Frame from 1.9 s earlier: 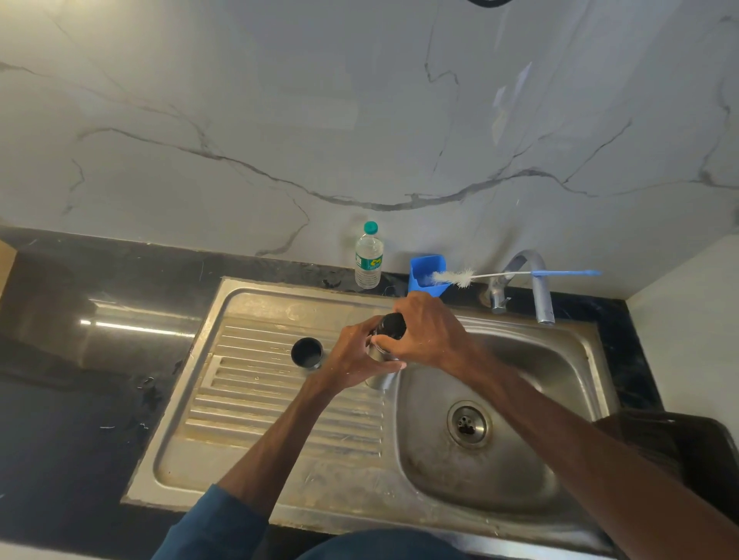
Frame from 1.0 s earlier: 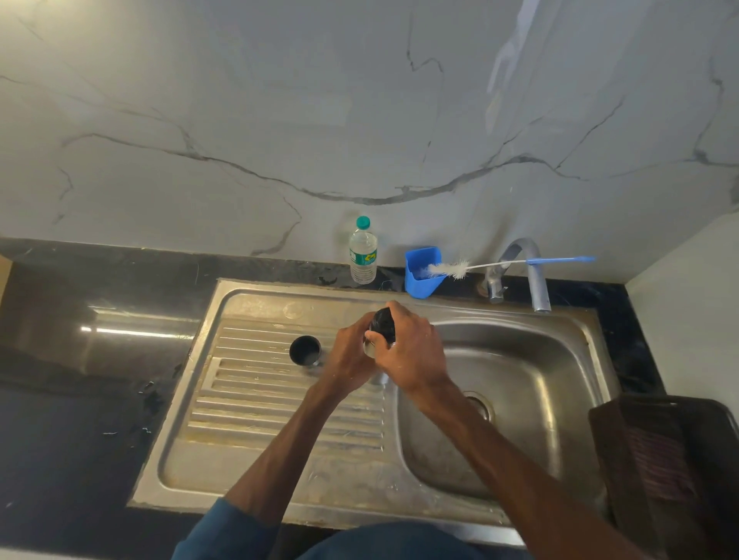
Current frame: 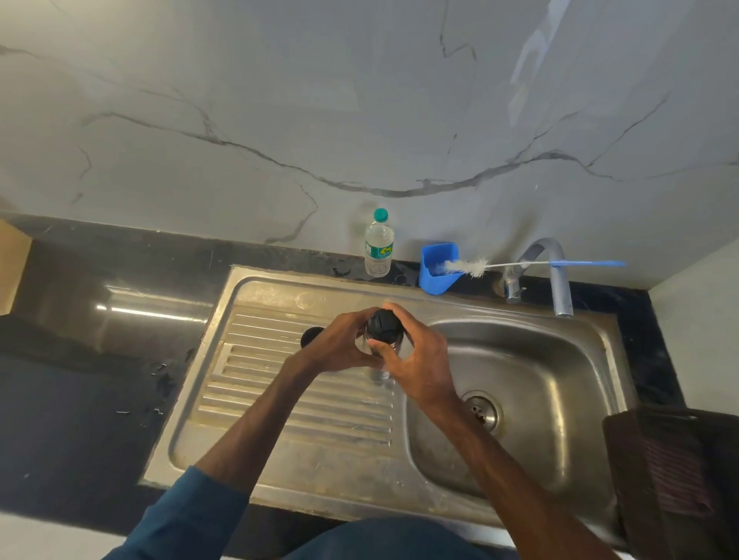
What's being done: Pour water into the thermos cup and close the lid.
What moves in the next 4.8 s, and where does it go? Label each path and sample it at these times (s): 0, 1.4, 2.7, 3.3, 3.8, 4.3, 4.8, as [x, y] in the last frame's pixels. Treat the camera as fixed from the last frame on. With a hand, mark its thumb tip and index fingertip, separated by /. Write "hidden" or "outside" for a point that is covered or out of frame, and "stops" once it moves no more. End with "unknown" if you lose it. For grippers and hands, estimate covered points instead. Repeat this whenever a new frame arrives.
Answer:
steel thermos cup lid with black interior: [312, 338] [402, 271] [384, 323] stops
left hand: [389, 365]/[393, 325] [418, 301]/[388, 260] [394, 348]/[382, 300] [406, 350]/[391, 303] [392, 351]/[402, 308] [416, 335]/[373, 310] [402, 345]/[385, 306]
right hand: [369, 343]/[385, 305] [395, 273]/[405, 251] [372, 328]/[394, 300] [370, 363]/[384, 315] [369, 358]/[384, 320] stops

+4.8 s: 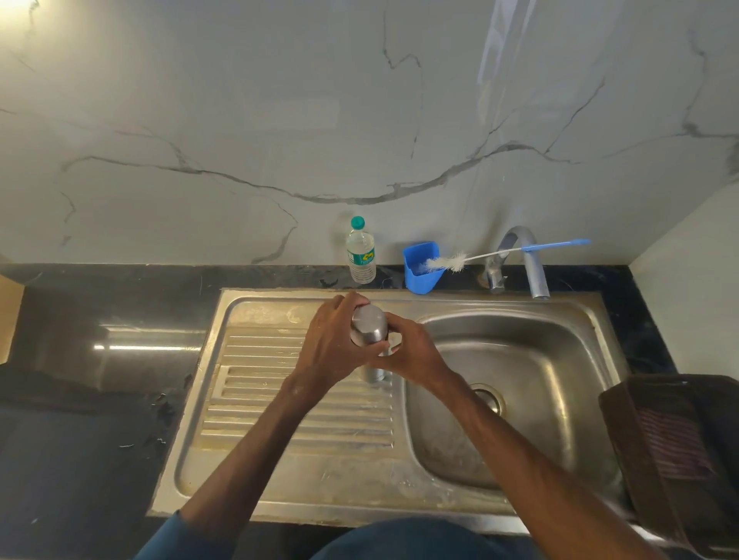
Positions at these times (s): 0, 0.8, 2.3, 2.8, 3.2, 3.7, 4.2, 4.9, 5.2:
stainless steel thermos body: [373, 361] [373, 361] [373, 362] [373, 361] [372, 361] [373, 362] [373, 361] [360, 314] [356, 307]
steel thermos cup lid with black interior: [368, 323] [369, 326] [367, 326] [368, 325] [369, 325] [369, 325] [373, 322] [363, 280] [357, 272]
left hand: [388, 345]/[368, 309] [386, 342]/[374, 302] [376, 354]/[367, 299] [389, 352]/[371, 306] [367, 354]/[385, 313] [385, 347]/[369, 312] [375, 348]/[381, 304] [345, 337]/[342, 315] [343, 327]/[339, 303]
right hand: [361, 360]/[369, 325] [362, 359]/[369, 325] [361, 360]/[371, 322] [361, 359]/[371, 323] [358, 360]/[372, 326] [360, 362]/[370, 327] [360, 360]/[375, 330] [345, 310]/[363, 278] [339, 300]/[357, 275]

